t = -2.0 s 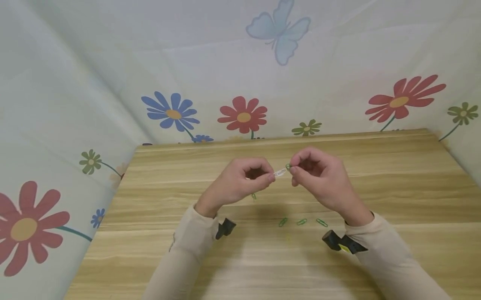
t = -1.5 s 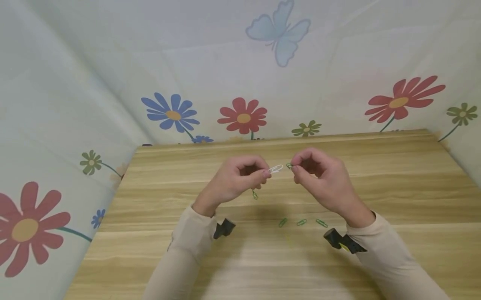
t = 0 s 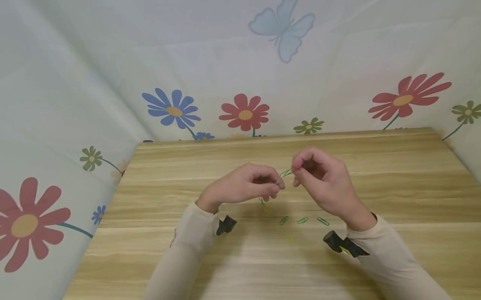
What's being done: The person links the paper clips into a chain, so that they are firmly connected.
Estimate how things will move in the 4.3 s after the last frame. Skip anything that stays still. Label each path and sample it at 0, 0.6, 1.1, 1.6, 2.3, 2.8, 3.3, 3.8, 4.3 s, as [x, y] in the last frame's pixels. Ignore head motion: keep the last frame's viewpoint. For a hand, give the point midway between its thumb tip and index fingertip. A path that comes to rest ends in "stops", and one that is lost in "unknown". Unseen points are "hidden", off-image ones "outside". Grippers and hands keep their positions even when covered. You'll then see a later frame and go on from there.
paper clip chain: [264, 200] [273, 195] [272, 197] [272, 198] [267, 193] [254, 184] [254, 184] [250, 183] [249, 181]
green paper clip: [286, 172] [286, 175] [286, 174] [285, 174] [282, 166] [266, 155] [268, 155] [262, 153] [259, 154]
left hand: [275, 189] [279, 181] [279, 180] [280, 177] [275, 172] [260, 162] [260, 162] [256, 160] [253, 160]
right hand: [289, 170] [288, 173] [288, 173] [288, 172] [296, 165] [295, 193] [279, 215] [284, 222] [285, 224]

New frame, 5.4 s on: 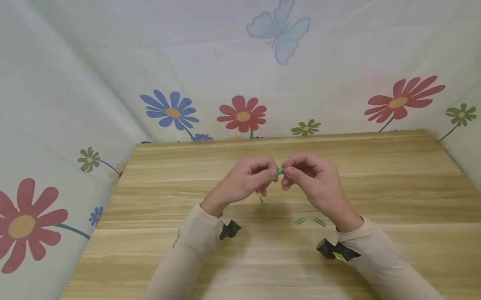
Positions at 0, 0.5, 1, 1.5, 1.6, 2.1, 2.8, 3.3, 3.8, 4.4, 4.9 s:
paper clip chain: [262, 197] [262, 198] [253, 197] [255, 204] [257, 204] [228, 193] [239, 187] [240, 185] [242, 184] [249, 190] [251, 201]
green paper clip: [282, 171] [283, 170] [287, 168] [282, 178] [279, 172] [255, 151] [244, 143] [248, 142] [253, 145] [275, 162] [283, 174]
yellow paper clip: [286, 238] [286, 238] [286, 238] [286, 238] [286, 238] [286, 238] hidden hidden hidden [291, 190] [295, 177]
left hand: [270, 177] [272, 178] [268, 178] [270, 185] [268, 180] [250, 161] [241, 154] [244, 155] [246, 156] [267, 170] [272, 181]
right hand: [279, 168] [281, 170] [287, 169] [282, 178] [283, 177] [292, 209] [283, 234] [281, 240] [278, 245] [287, 191] [289, 180]

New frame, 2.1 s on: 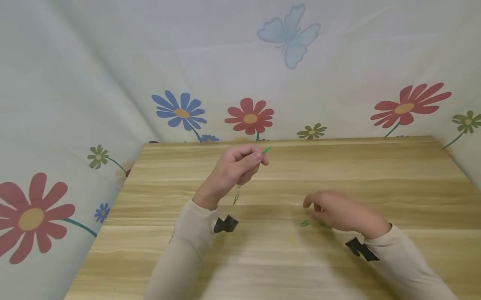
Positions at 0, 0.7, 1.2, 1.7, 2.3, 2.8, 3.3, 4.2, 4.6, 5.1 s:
paper clip chain: [238, 192] [249, 185] [249, 184] [251, 183] [258, 189] [259, 200] [266, 206] [262, 200] [263, 206] [268, 211]
green paper clip: [266, 151] [256, 143] [260, 142] [264, 144] [285, 162] [292, 174] [293, 177] [293, 177] [292, 182] hidden
yellow paper clip: [292, 240] hidden hidden hidden [300, 190] [304, 177] [301, 178] [302, 177] [302, 178] [299, 184]
left hand: [259, 161] [251, 154] [254, 154] [256, 156] [276, 170] [281, 181] [283, 185] [280, 182] [284, 187] [283, 188]
right hand: [298, 210] [289, 234] [287, 241] [284, 245] [295, 191] [298, 180] [295, 182] [296, 184] [302, 182] [298, 188]

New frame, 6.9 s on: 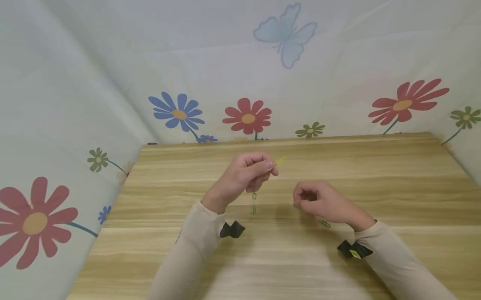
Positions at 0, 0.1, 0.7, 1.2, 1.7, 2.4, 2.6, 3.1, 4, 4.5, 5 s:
paper clip chain: [254, 198] [258, 199] [263, 207] [263, 208] [265, 209] [275, 215] [271, 207] [264, 202] [267, 206] stops
yellow paper clip: [280, 162] [282, 164] [297, 181] [298, 181] [302, 183] hidden hidden hidden hidden hidden hidden
green paper clip: [295, 203] [294, 201] [304, 185] [305, 184] [311, 178] [301, 182] [294, 173] [285, 166] [296, 181] [298, 184] [298, 180]
green paper clip: [325, 223] [325, 223] [325, 223] [325, 223] [325, 223] [325, 223] [325, 223] [320, 207] [310, 179] [305, 184] [305, 181]
left hand: [269, 170] [271, 172] [283, 185] [284, 187] [293, 189] [288, 186] [282, 180] [273, 173] [282, 182] [285, 186] [285, 182]
right hand: [291, 204] [293, 199] [302, 180] [304, 179] [309, 176] [302, 184] [300, 198] [318, 218] [305, 180] [298, 184] [303, 186]

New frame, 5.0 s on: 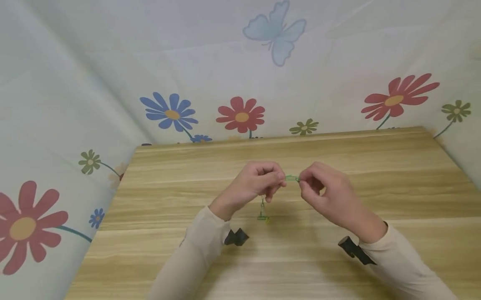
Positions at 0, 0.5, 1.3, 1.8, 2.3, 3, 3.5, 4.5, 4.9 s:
paper clip chain: [263, 204] [293, 179] [356, 159] [361, 158] [363, 160] [323, 185] [305, 186] [298, 204] [293, 197]
yellow paper clip: hidden [317, 167] [417, 133] [419, 133] [416, 138] hidden hidden hidden hidden
green paper clip: [290, 178] [331, 159] [438, 123] [438, 124] hidden hidden hidden hidden hidden
green paper clip: [298, 179] [344, 153] [457, 118] hidden hidden hidden hidden hidden hidden
left hand: [279, 180] [284, 185] [281, 185] [281, 185] [272, 173] [262, 163] [264, 160] [276, 166] [280, 166]
right hand: [297, 183] [344, 157] [449, 123] unknown

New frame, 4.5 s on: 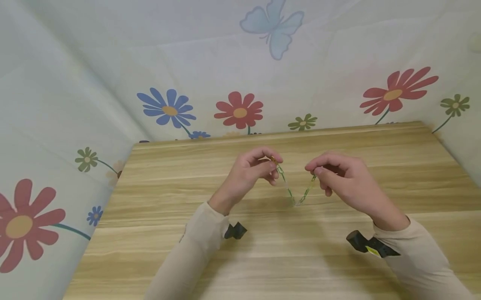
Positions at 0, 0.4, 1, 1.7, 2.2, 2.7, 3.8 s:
paper clip chain: [295, 200] [290, 193] [298, 188] [296, 187] [296, 188] [297, 183] hidden
left hand: [273, 162] [277, 163] [290, 164] [285, 174] [286, 180] [282, 173] unknown
right hand: [305, 170] [295, 171] [296, 173] [302, 171] [300, 177] [310, 172] unknown

